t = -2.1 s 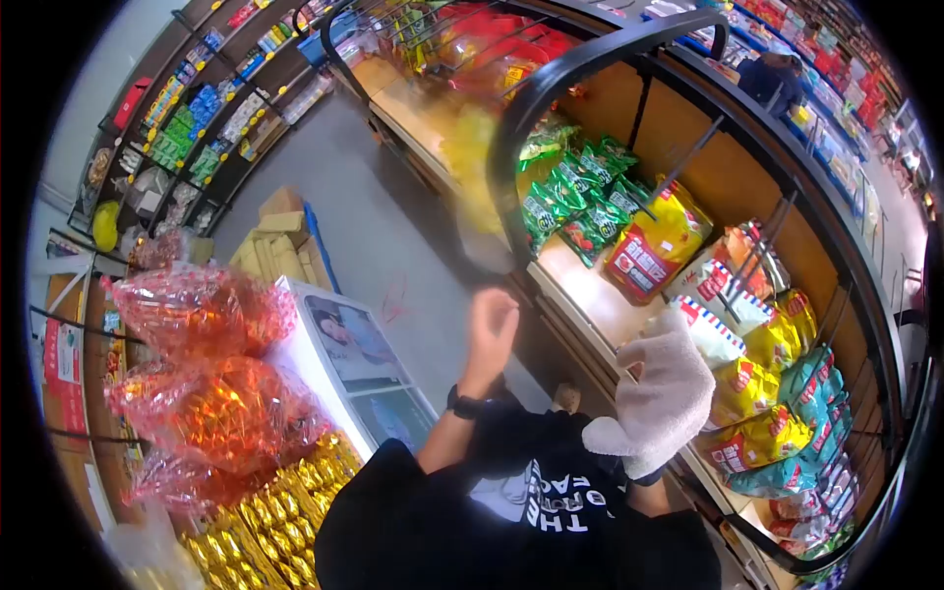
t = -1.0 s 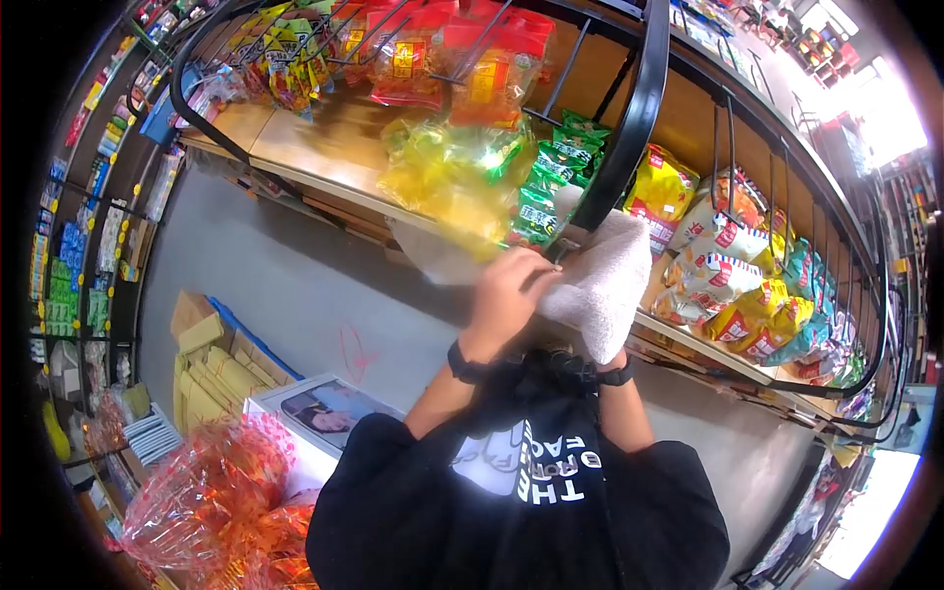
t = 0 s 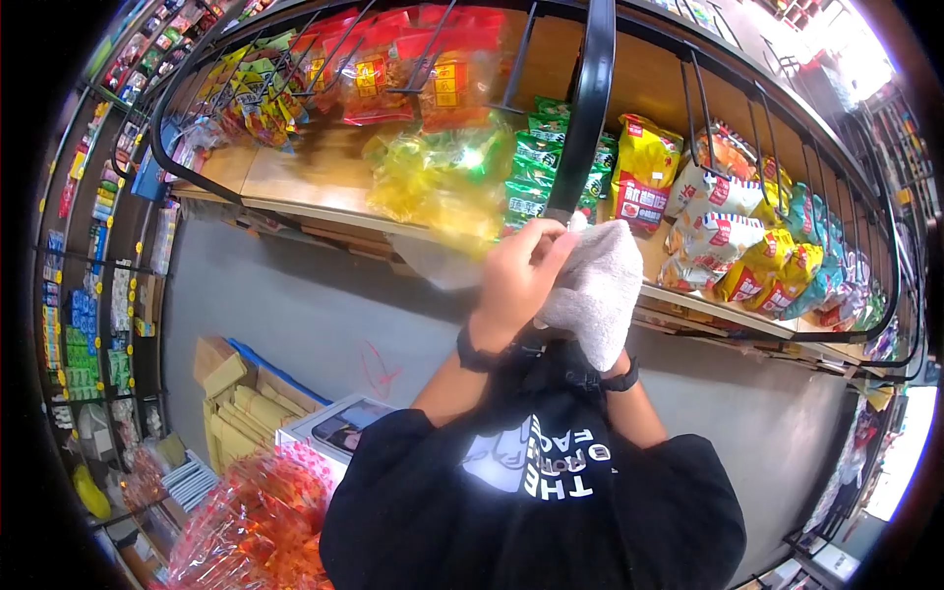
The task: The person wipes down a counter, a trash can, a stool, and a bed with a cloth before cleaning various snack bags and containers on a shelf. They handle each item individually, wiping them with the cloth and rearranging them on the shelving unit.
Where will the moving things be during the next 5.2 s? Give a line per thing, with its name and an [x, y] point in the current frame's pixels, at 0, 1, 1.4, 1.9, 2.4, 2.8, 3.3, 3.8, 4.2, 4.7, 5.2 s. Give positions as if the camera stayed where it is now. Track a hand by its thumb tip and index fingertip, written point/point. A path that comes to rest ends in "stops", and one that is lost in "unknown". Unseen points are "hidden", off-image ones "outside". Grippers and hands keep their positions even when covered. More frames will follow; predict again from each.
light gray cleaning cloth: [599, 286] [574, 247] [577, 228] [571, 229] [574, 170] [570, 170] [588, 185] [558, 278] [351, 263] [318, 193] [315, 177]
left hand: [570, 240]/[559, 236] [535, 244]/[529, 201] [529, 263]/[530, 214] [546, 273]/[537, 218] [564, 278]/[532, 229] [565, 281]/[538, 228] [536, 306]/[527, 246] [355, 342]/[344, 286] [328, 319]/[323, 287] [274, 221]/[275, 203] [293, 198]/[285, 174]
right hand: [568, 251]/[582, 240] [547, 226]/[544, 203] [550, 224]/[547, 199] [550, 226]/[545, 202] [555, 180]/[553, 145] [574, 159]/[561, 133] [588, 187]/[588, 159] [510, 255]/[556, 230] [365, 280]/[364, 246] [319, 205]/[324, 180] [305, 192]/[308, 172]

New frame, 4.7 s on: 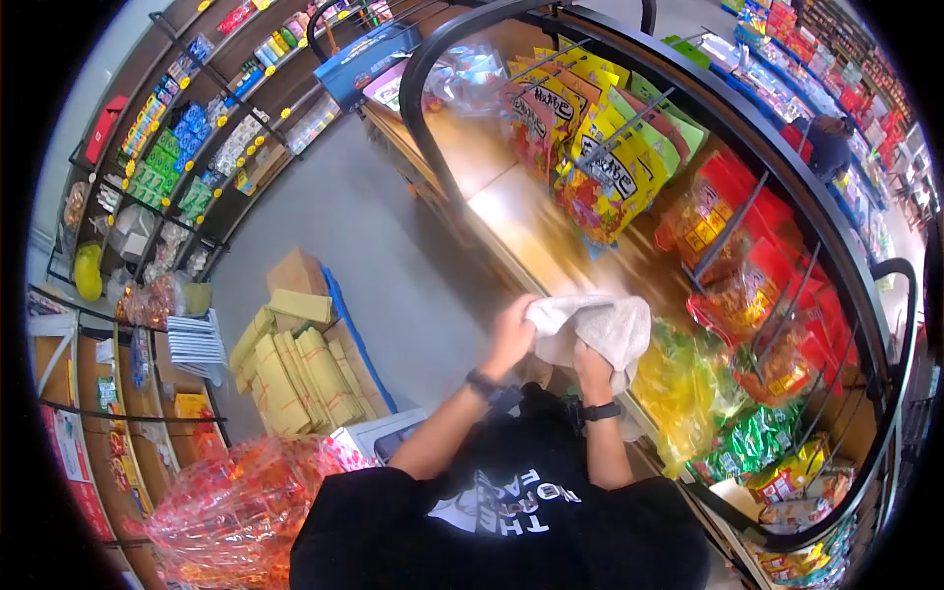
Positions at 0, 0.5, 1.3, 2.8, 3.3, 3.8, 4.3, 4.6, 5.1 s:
light gray cleaning cloth: [596, 330] [591, 293] [518, 222] [424, 180] [408, 71] [424, 125] [421, 76] [430, 126] [455, 102]
left hand: [530, 323]/[541, 300] [553, 293]/[559, 258] [494, 220]/[498, 188] [376, 168]/[376, 158] [382, 108]/[401, 84] [392, 154]/[417, 123] [390, 130]/[420, 97] [390, 161]/[419, 126] [395, 146]/[422, 110]
right hand: [581, 332]/[601, 308] [565, 292]/[580, 269] [495, 216]/[516, 202] [431, 208]/[449, 185] [407, 79]/[417, 45] [420, 128]/[438, 105] [410, 90]/[424, 59] [415, 133]/[431, 111] [424, 123]/[449, 106]

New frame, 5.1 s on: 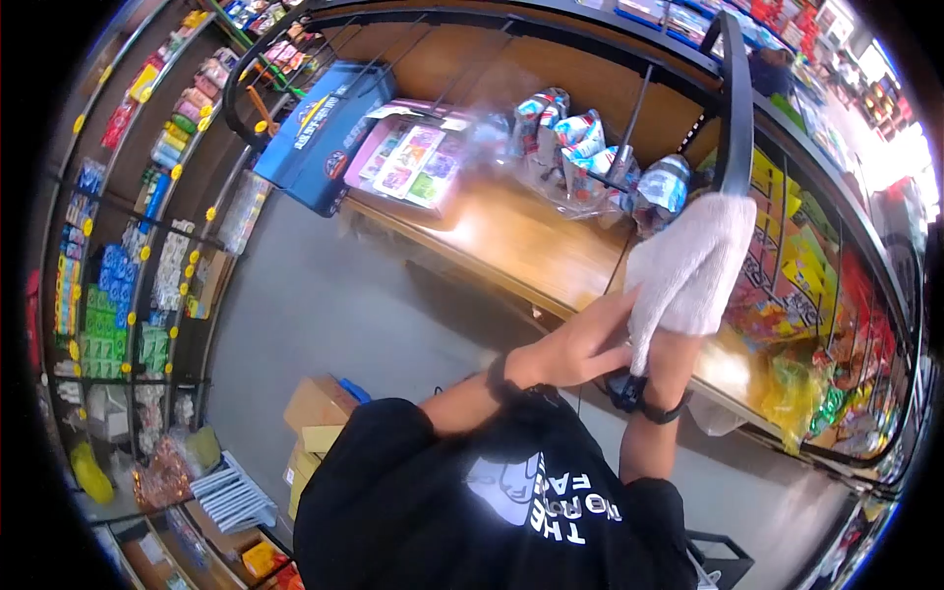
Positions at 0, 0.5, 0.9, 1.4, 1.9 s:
light gray cleaning cloth: [690, 268] [642, 335] [557, 300] [505, 256] [468, 273]
left hand: [630, 356]/[643, 285] [580, 367]/[597, 318] [485, 273]/[492, 259] [443, 175]/[436, 152] [466, 177]/[463, 155]
right hand: [641, 299]/[669, 267] [594, 346]/[614, 318] [546, 310]/[555, 284] [490, 262]/[514, 246] [467, 250]/[472, 246]

